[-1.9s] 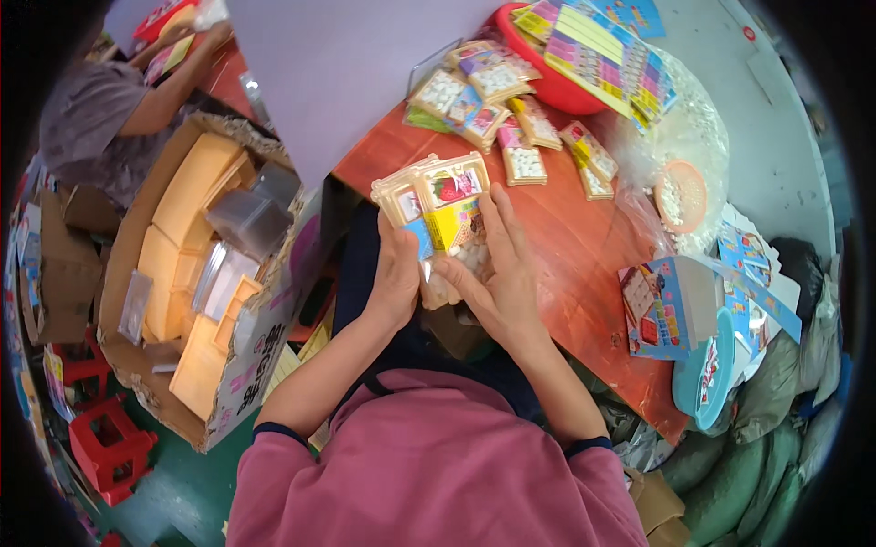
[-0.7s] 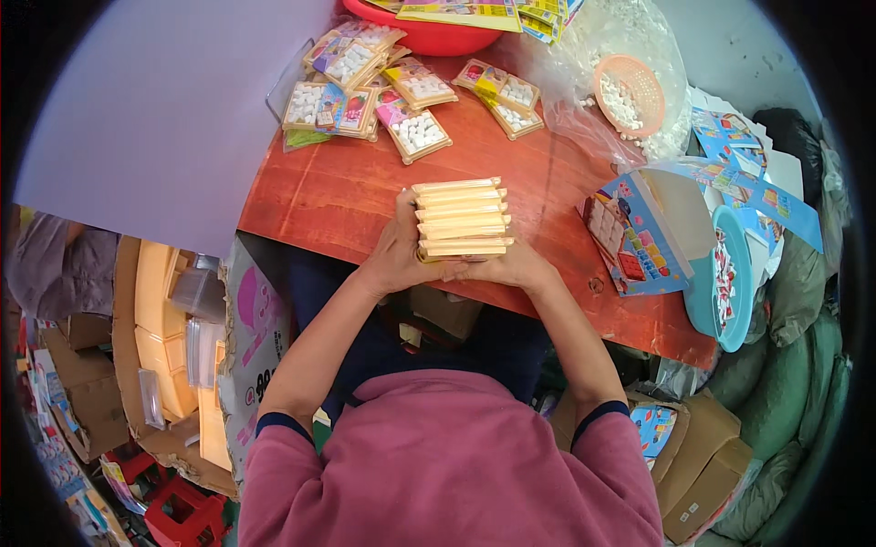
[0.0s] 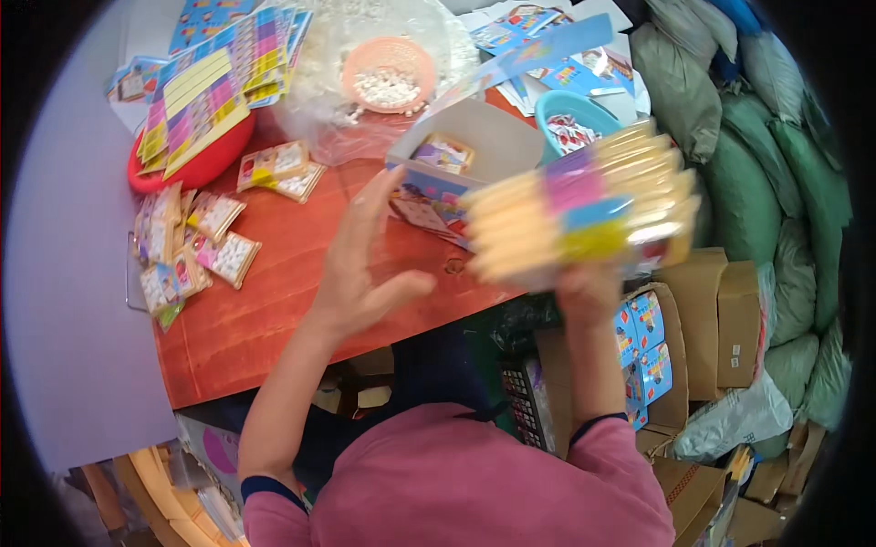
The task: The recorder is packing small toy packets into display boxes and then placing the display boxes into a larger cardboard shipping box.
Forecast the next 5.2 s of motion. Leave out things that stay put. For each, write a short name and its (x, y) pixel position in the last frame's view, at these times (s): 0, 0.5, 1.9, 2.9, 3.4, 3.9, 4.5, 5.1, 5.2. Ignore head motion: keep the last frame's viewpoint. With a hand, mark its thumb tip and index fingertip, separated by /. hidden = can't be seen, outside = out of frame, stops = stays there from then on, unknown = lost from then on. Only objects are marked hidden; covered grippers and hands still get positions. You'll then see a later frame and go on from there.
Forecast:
blue printed display box: (458, 171) (473, 181) (502, 205) (496, 212) (490, 202) (495, 205) (503, 187) (499, 181) (499, 181)
stack of toy packets: (582, 212) (545, 154) (526, 169) (521, 178) (517, 173) (519, 176) (505, 185) (466, 186) (466, 186)
left hand: (437, 305)/(393, 173) (466, 208)/(477, 192) (481, 183)/(475, 187) (472, 198)/(465, 196) (477, 196)/(464, 197) (481, 194)/(471, 189) (494, 218)/(485, 213) (364, 276)/(358, 257) (308, 286)/(313, 278)
right hand: (553, 287)/(573, 192) (516, 179)/(530, 149) (513, 185)/(502, 177) (503, 178)/(495, 172) (505, 162)/(493, 162) (501, 181)/(503, 176) (503, 210)/(485, 177) (354, 240)/(363, 224) (274, 241)/(284, 200)

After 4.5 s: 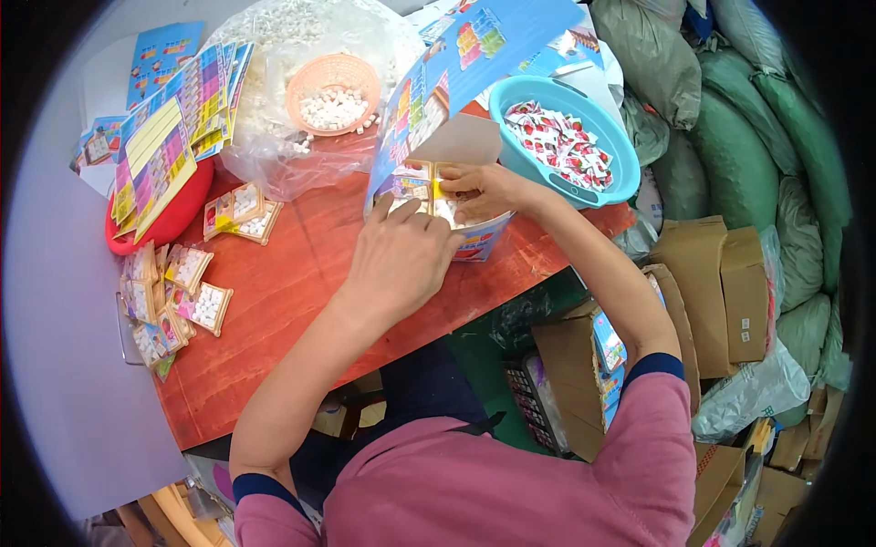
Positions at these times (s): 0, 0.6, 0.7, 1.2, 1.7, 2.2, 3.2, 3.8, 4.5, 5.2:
blue printed display box: (449, 198) (428, 200) stops
stack of toy packets: hidden hidden hidden (190, 309) (189, 379) (187, 393) (193, 399) (202, 407) (198, 421) (212, 405)
toy packet with purple label: hidden (140, 295) (140, 295) (140, 295) (152, 288) (197, 387) hidden hidden hidden hidden
left hand: (436, 239)/(429, 233) (315, 321)/(307, 303) (270, 335)/(277, 324) (189, 341)/(203, 320) (177, 377)/(184, 356) (185, 389)/(183, 379) (185, 393)/(182, 380) (186, 398)/(189, 386) (182, 423)/(187, 398) (198, 391)/(201, 366)
right hand: (460, 219)/(436, 186) (290, 294)/(299, 274) (231, 298)/(234, 256) (213, 323)/(210, 270) (164, 274)/(169, 265) (161, 249)/(176, 236) (185, 264)/(186, 227) (179, 266)/(171, 258) (141, 302)/(142, 268) (261, 411)/(213, 396)

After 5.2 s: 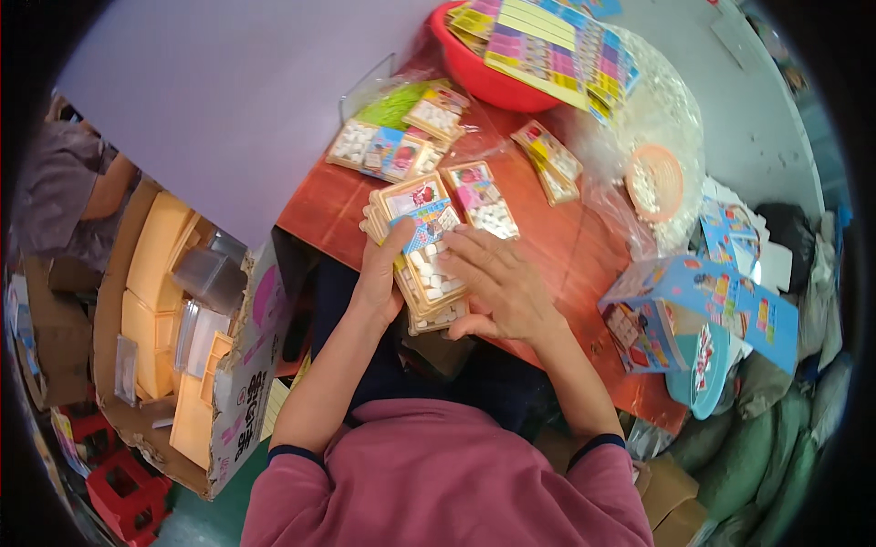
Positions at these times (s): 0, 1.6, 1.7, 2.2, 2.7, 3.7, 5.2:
blue printed display box: (653, 319) (653, 319) (653, 319) (660, 328) (654, 334) (676, 337) (657, 329)
stack of toy packets: (422, 249) (629, 366) (690, 392) (717, 340) (686, 314) (676, 330) (676, 330)
toy packet with pink label: (482, 201) (482, 201) (482, 201) (482, 201) (482, 201) (482, 201) (511, 220)
toy packet with yellow label: (547, 150) (547, 150) (547, 150) (547, 150) (547, 150) (547, 150) (531, 194)
left hand: (414, 221)/(420, 204) (592, 411)/(614, 290) (656, 369)/(657, 258) (686, 287)/(664, 259) (685, 270)/(663, 278) (682, 324)/(675, 277) (517, 218)/(512, 213)
right hand: (452, 304)/(446, 250) (596, 403)/(626, 347) (662, 422)/(676, 371) (715, 348)/(702, 334) (680, 313)/(659, 303) (689, 314)/(700, 322) (525, 227)/(529, 208)

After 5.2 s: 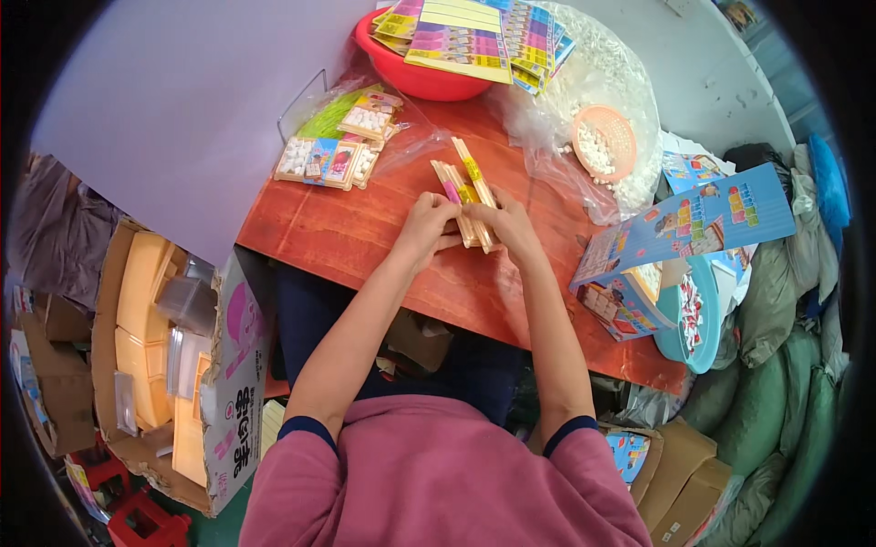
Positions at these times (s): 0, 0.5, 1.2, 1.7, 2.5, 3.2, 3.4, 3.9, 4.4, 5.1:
stack of toy packets: (465, 198) (376, 234) (327, 249) (314, 264) (442, 241) (449, 260) (440, 246) (491, 295) (612, 394) (611, 390)
left hand: (457, 199)/(455, 196) (384, 240)/(374, 215) (321, 235)/(314, 223) (302, 249)/(304, 233) (446, 294)/(418, 203) (445, 308)/(424, 227) (439, 301)/(413, 224) (474, 354)/(506, 231) (643, 328)/(665, 315) (589, 291)/(602, 288)
right hand: (467, 206)/(473, 188) (393, 234)/(408, 192) (379, 153)/(401, 127) (332, 177)/(338, 135) (439, 302)/(448, 223) (437, 315)/(437, 249) (429, 303)/(433, 237) (459, 338)/(485, 272) (580, 413)/(609, 374) (592, 417)/(599, 378)

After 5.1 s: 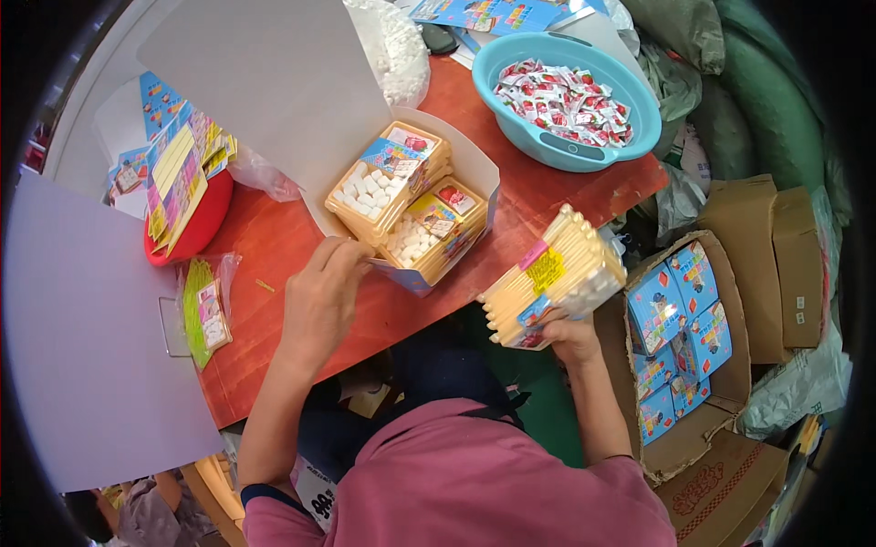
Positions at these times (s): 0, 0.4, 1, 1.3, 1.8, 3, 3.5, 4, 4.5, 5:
blue printed display box: (408, 212) (405, 226) (405, 226) (405, 226) (396, 244) (411, 235) (416, 225) (409, 221) (406, 222) (404, 228)
stack of toy packets: (389, 175) (389, 175) (397, 174) (396, 174) (381, 173) (390, 159) (379, 150) (375, 147) (375, 145) (374, 157)
stack of toy packets: (552, 280) (523, 319) (512, 326) (488, 272) (461, 198) (467, 187) (442, 161) (431, 152) (413, 181) (441, 180)
left hand: (360, 265)/(363, 252) (370, 262)/(358, 231) (371, 206)/(384, 135) (378, 212)/(382, 130) (367, 212)/(356, 187) (376, 202)/(374, 186) (372, 180)/(375, 177) (362, 184)/(363, 183) (363, 176)/(358, 176) (376, 181)/(356, 186)
right hand: (539, 337)/(534, 275) (536, 374)/(503, 296) (526, 381)/(492, 300) (507, 324)/(467, 261) (451, 218)/(441, 188) (448, 186)/(453, 169) (419, 162)/(432, 149) (410, 158)/(424, 129) (383, 192)/(397, 173) (427, 182)/(432, 173)

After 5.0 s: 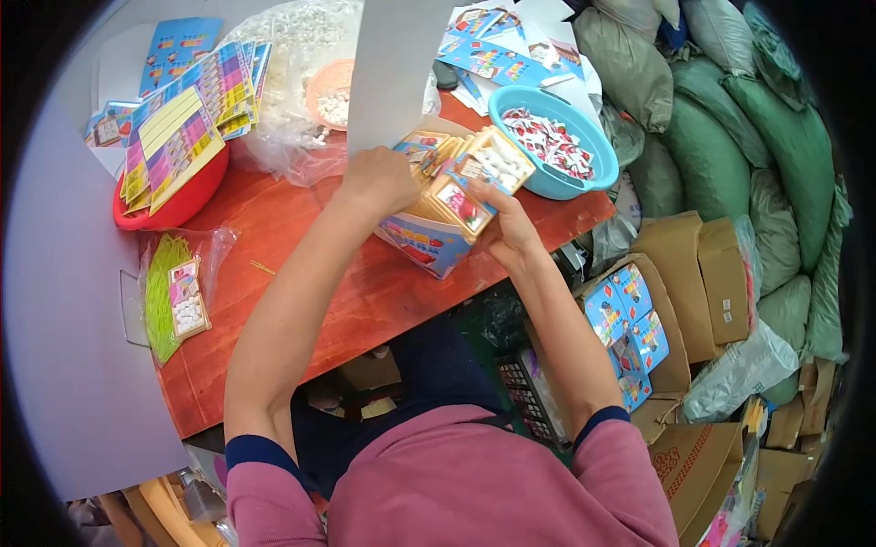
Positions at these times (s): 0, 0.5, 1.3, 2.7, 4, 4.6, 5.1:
blue printed display box: (431, 222) (431, 211) (430, 205) (445, 185) stops
stack of toy packets: (422, 155) (427, 159) (435, 157) (406, 165) (416, 152) (406, 152) (416, 143)
stack of toy packets: (476, 185) (494, 199) (503, 202) (589, 203) (556, 212) (541, 217) (505, 148)
left hand: (418, 176)/(389, 178) (416, 207)/(409, 189) (420, 199)/(419, 184) (469, 225)/(450, 140) (417, 175)/(410, 156) (419, 153)/(413, 137) (417, 162)/(404, 140)
right hand: (474, 182)/(462, 179) (510, 213)/(487, 195) (526, 222)/(496, 200) (611, 231)/(586, 194) (580, 245)/(549, 207) (566, 250)/(535, 212) (502, 152)/(497, 132)

